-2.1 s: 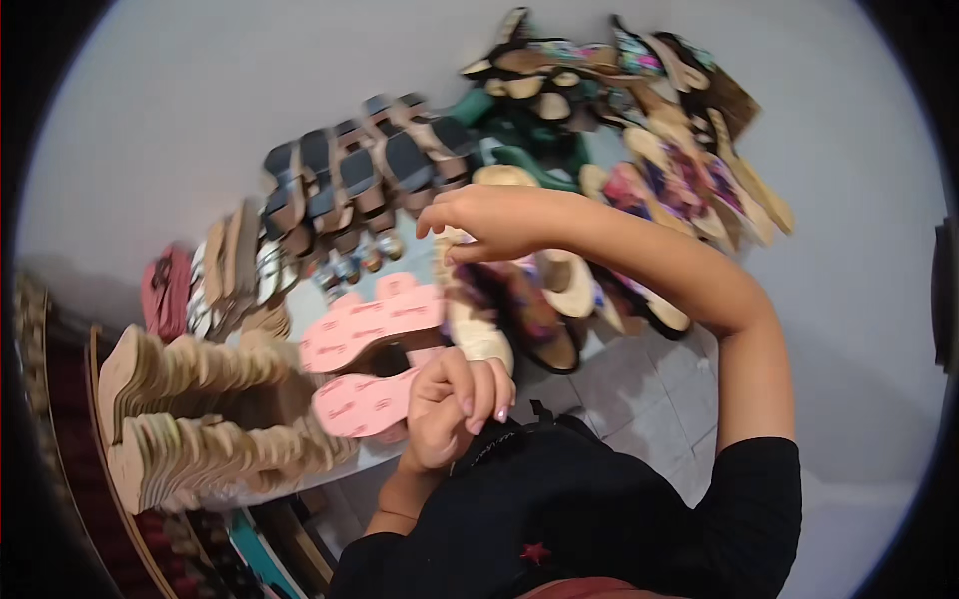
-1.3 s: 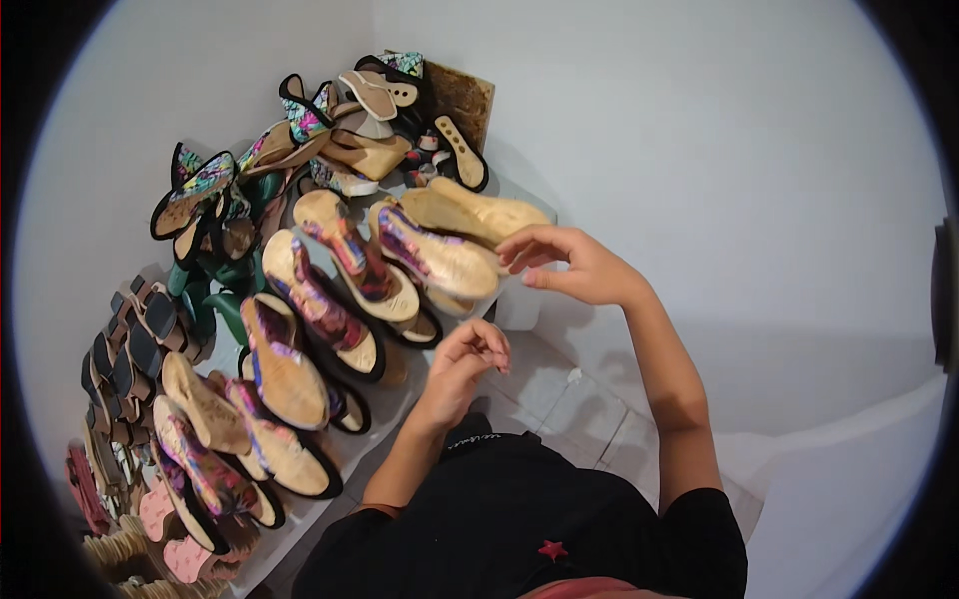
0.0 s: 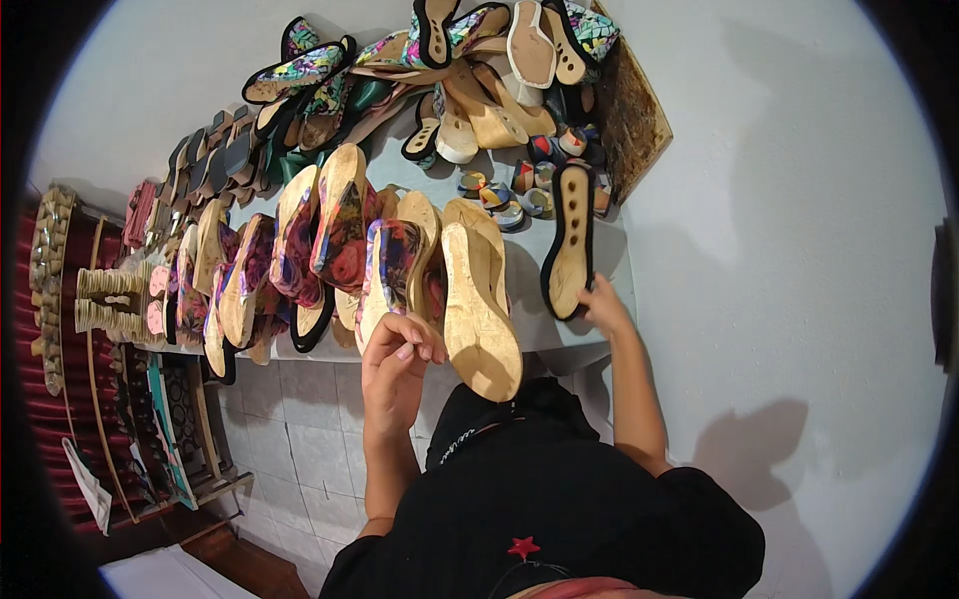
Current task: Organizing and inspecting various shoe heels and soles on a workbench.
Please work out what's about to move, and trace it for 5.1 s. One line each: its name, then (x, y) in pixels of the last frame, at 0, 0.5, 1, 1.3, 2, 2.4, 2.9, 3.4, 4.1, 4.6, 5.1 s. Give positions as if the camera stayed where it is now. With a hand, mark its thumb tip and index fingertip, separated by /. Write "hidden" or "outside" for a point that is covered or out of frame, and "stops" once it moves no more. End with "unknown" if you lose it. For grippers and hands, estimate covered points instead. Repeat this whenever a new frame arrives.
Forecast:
black-edged wooden sole with holes: (569, 243) (552, 268) (552, 268) (552, 268) (552, 268) (552, 268) hidden hidden hidden hidden hidden
blue and yellow patchwork heel: hidden hidden hidden hidden (516, 90) (180, 367) (125, 391) (134, 239) (217, 220) (205, 223) (160, 238)
blue and cream patchwork heel: hidden hidden hidden hidden (473, 163) (214, 322) (131, 407) (103, 351) (103, 299) (110, 289) (111, 274)
red and orange patchwork heel: hidden hidden hidden hidden (537, 145) (208, 402) (168, 405) (133, 363) (127, 325) (134, 313) (135, 307)
left hand: (410, 349)/(413, 340) (429, 309)/(435, 302) (418, 301)/(422, 297) (428, 280)/(436, 275) (393, 271)/(401, 236) (182, 388)/(189, 349) (151, 404)/(148, 382) (122, 359)/(121, 335) (123, 305)/(134, 295) (131, 293)/(140, 283) (133, 287)/(142, 282)
right hand: (577, 288)/(586, 274) (591, 261)/(605, 238) (564, 204)/(585, 153) (561, 202)/(586, 159) (559, 128)/(497, 111) (211, 431)/(168, 352) (137, 412)/(111, 382) (121, 244)/(125, 239) (216, 232)/(215, 209) (202, 232)/(202, 211) (135, 285)/(136, 268)

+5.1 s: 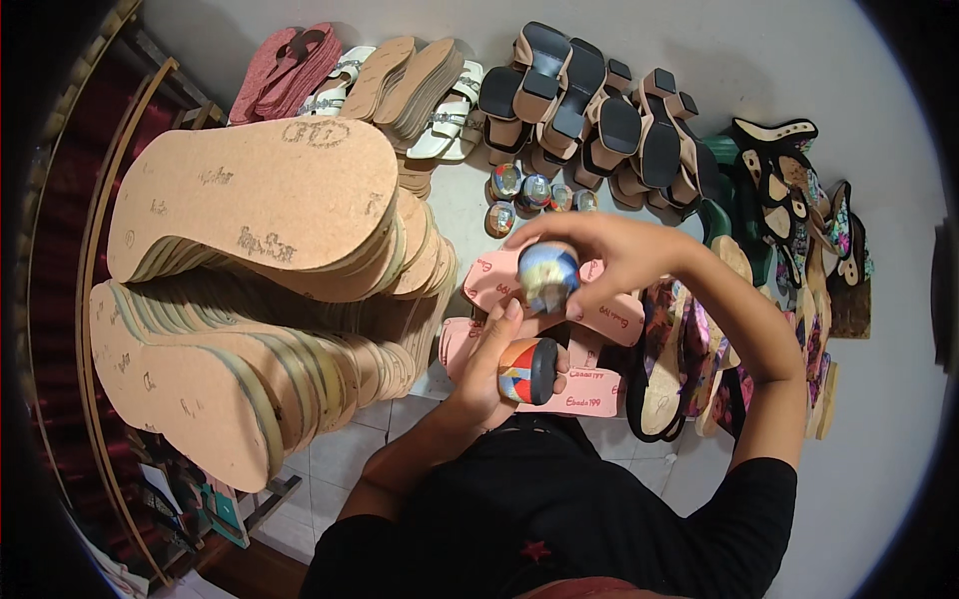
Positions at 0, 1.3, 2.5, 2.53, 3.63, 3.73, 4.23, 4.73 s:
blue and cream patchwork heel: (548, 274) (506, 182) stops
red and orange patchwork heel: (527, 370) (498, 374) (532, 347) (532, 348) (534, 304) (547, 306) (569, 199) (567, 200)
left hand: (510, 306)/(555, 304) (487, 338)/(517, 329) (510, 332)/(530, 317) (508, 334)/(527, 318) (531, 319)/(504, 272) (547, 320)/(512, 272) (520, 315)/(530, 296) (486, 326)/(493, 306)
right hand: (573, 318)/(514, 250) (514, 208)/(519, 196) (506, 219)/(488, 198) (506, 222)/(485, 205) (557, 328)/(520, 275) (564, 329)/(534, 280) (566, 202)/(592, 200) (551, 191)/(574, 186)

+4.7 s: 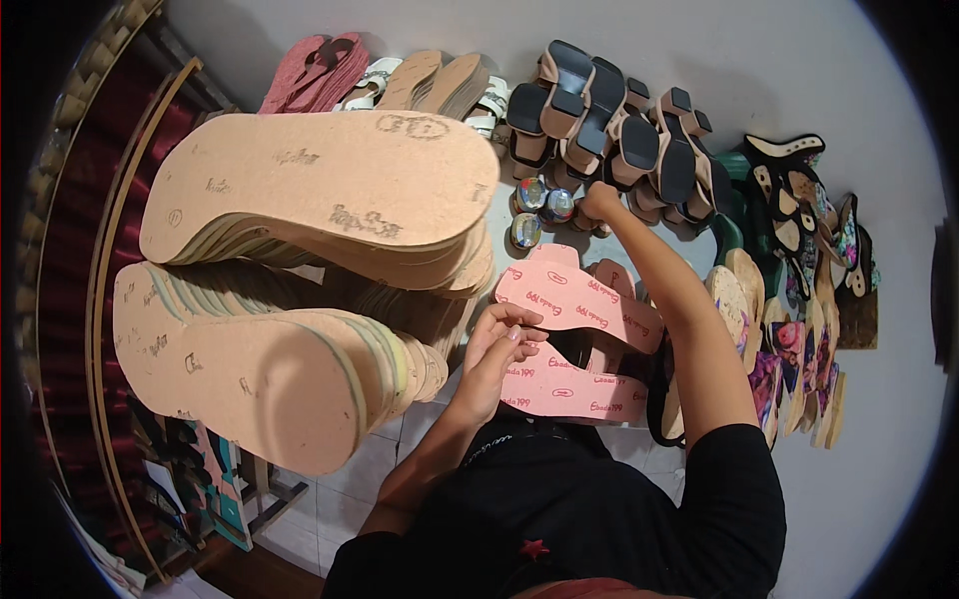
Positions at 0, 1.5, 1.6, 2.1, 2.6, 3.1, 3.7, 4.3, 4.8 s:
light blue patchwork heel: hidden hidden hidden hidden hidden hidden (863, 326) (855, 486) (773, 571)
blue and lime patchwork heel: hidden hidden hidden hidden hidden hidden hidden (842, 477) (725, 563)
red and navy patchwork heel: hidden hidden hidden hidden hidden hidden (848, 323) (824, 487) (730, 563)
left hand: (516, 330)/(523, 312) (831, 468)/(825, 472) (845, 453)/(836, 463) (861, 432)/(852, 440) (856, 414)/(851, 420) (849, 420)/(844, 424) (852, 418)/(847, 416) (832, 488)/(830, 460) (725, 582)/(710, 556)
right hand: (570, 205)/(592, 200) (833, 494)/(837, 479) (845, 477)/(848, 463) (834, 346)/(832, 336) (808, 302)/(824, 294) (804, 300)/(821, 293) (847, 326)/(859, 315) (830, 497)/(855, 486) (755, 560)/(777, 562)

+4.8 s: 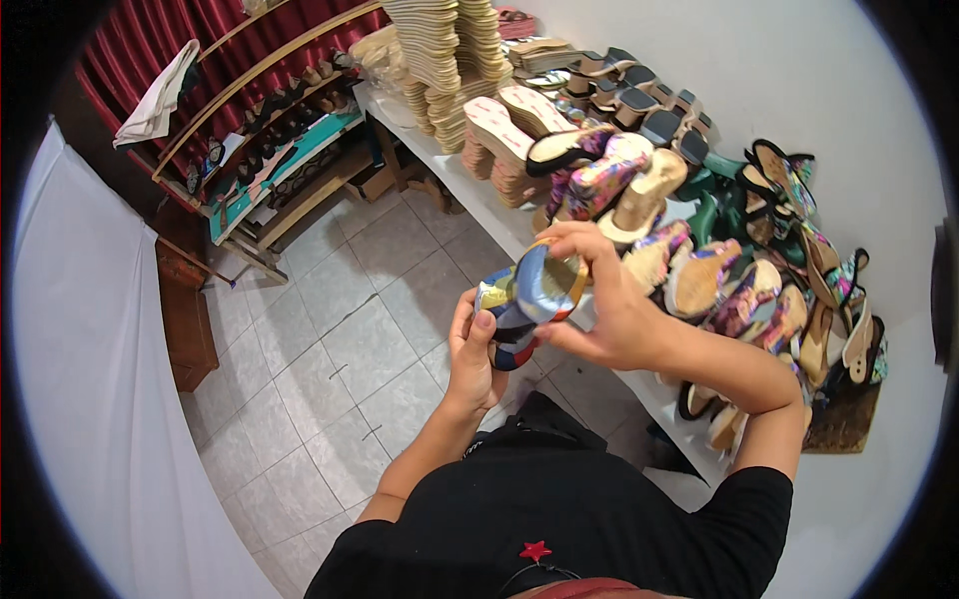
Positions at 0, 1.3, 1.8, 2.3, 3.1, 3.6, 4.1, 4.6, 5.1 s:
light blue patchwork heel: (548, 282) (611, 154) (611, 150) (604, 135) stops
blue and lime patchwork heel: (502, 297) (485, 76) (493, 78) (519, 77) (566, 132) (563, 139) (564, 131) (553, 90) (553, 90)
red and navy patchwork heel: (512, 347) (468, 85) (474, 86) (497, 87) (506, 94) (502, 95) (505, 98) (527, 86) (575, 111)
left hand: (479, 308)/(494, 281) (466, 72)/(490, 83) (475, 73)/(498, 86) (512, 91)/(515, 80) (497, 87)/(515, 94) (494, 87)/(511, 97) (501, 94)/(510, 98) (518, 81)/(533, 89) (518, 84)/(534, 89)
right hand: (543, 329)/(561, 252) (616, 170)/(615, 146) (616, 156)/(613, 144) (513, 77)/(529, 76) (575, 144)/(572, 131) (567, 147)/(568, 142) (574, 136)/(574, 133) (524, 91)/(528, 74) (577, 120)/(580, 107)

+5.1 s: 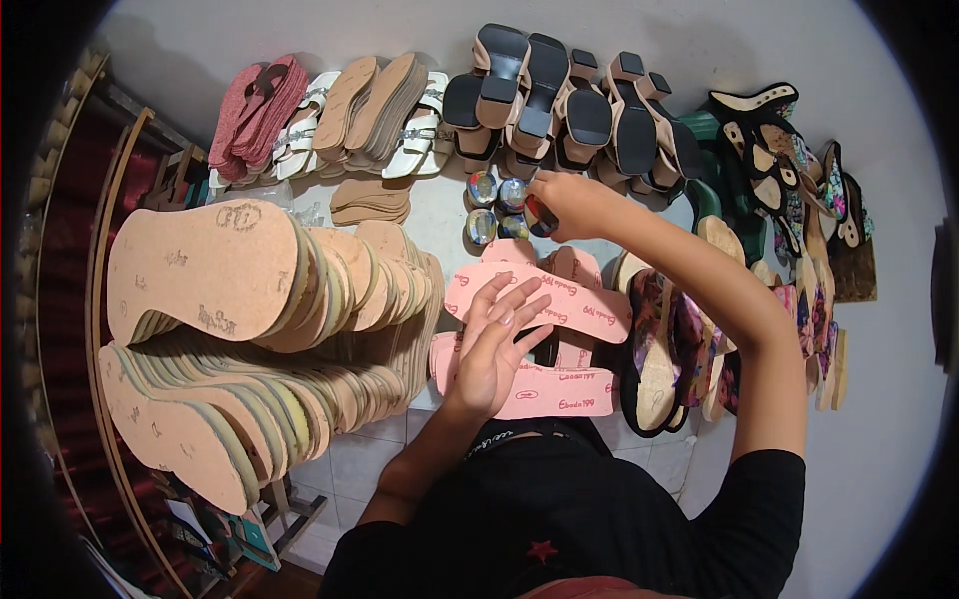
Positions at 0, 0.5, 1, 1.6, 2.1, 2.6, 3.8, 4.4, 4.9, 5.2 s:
red and navy patchwork heel: (539, 214) (512, 222) (508, 220) hidden hidden hidden hidden hidden hidden hidden
yellow, blue and red patchwork heel: hidden hidden hidden hidden hidden hidden hidden (812, 265) (895, 313) (826, 473)
blue banded patchwork heel: hidden hidden hidden hidden hidden hidden hidden hidden (888, 325) (840, 460)
blue and olive patchwork heel: hidden hidden hidden hidden hidden hidden hidden hidden (886, 341) (836, 462)
left hand: (504, 313)/(510, 274) (498, 327)/(510, 296) (493, 340)/(504, 313) (727, 455)/(736, 426) (820, 465)/(818, 470) (857, 392)/(857, 391) (857, 386)/(858, 387) (857, 381)/(858, 382) (869, 385)/(863, 362) (819, 483)/(835, 441)
right hand: (557, 232)/(537, 199) (530, 234)/(519, 220) (522, 230)/(505, 216) (757, 351)/(775, 324) (817, 477)/(829, 456) (862, 404)/(866, 389) (790, 294)/(790, 259) (809, 281)/(816, 257) (892, 346)/(897, 301) (831, 465)/(842, 483)

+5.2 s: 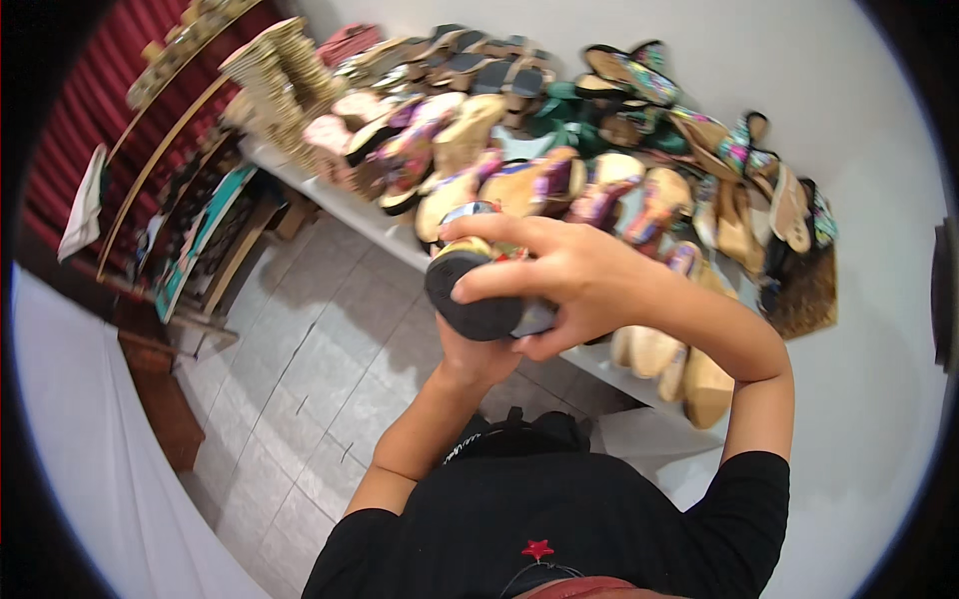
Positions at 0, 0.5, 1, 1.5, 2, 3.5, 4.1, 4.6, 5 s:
yellow, blue and red patchwork heel: (475, 291) (224, 193) (328, 42) (411, 86) (428, 134) (420, 126) stops
blue banded patchwork heel: (470, 219) (267, 227) (273, 138) (309, 88) (322, 88) (321, 93) stops
blue and olive patchwork heel: (530, 314) (301, 256) (286, 159) (303, 108) (308, 99) stops
left hand: (427, 258)/(498, 219) (243, 243)/(283, 205) (257, 145)/(291, 123) (293, 88)/(324, 85) (308, 83)/(338, 89) (306, 89)/(336, 96) stops
right hand: (530, 336)/(471, 288) (270, 227)/(255, 183) (355, 22)/(329, 44) (422, 97)/(428, 100) (436, 145)/(451, 154) (440, 142)/(456, 137) (448, 127)/(452, 116) (443, 116)/(447, 106) (411, 129)/(434, 134)

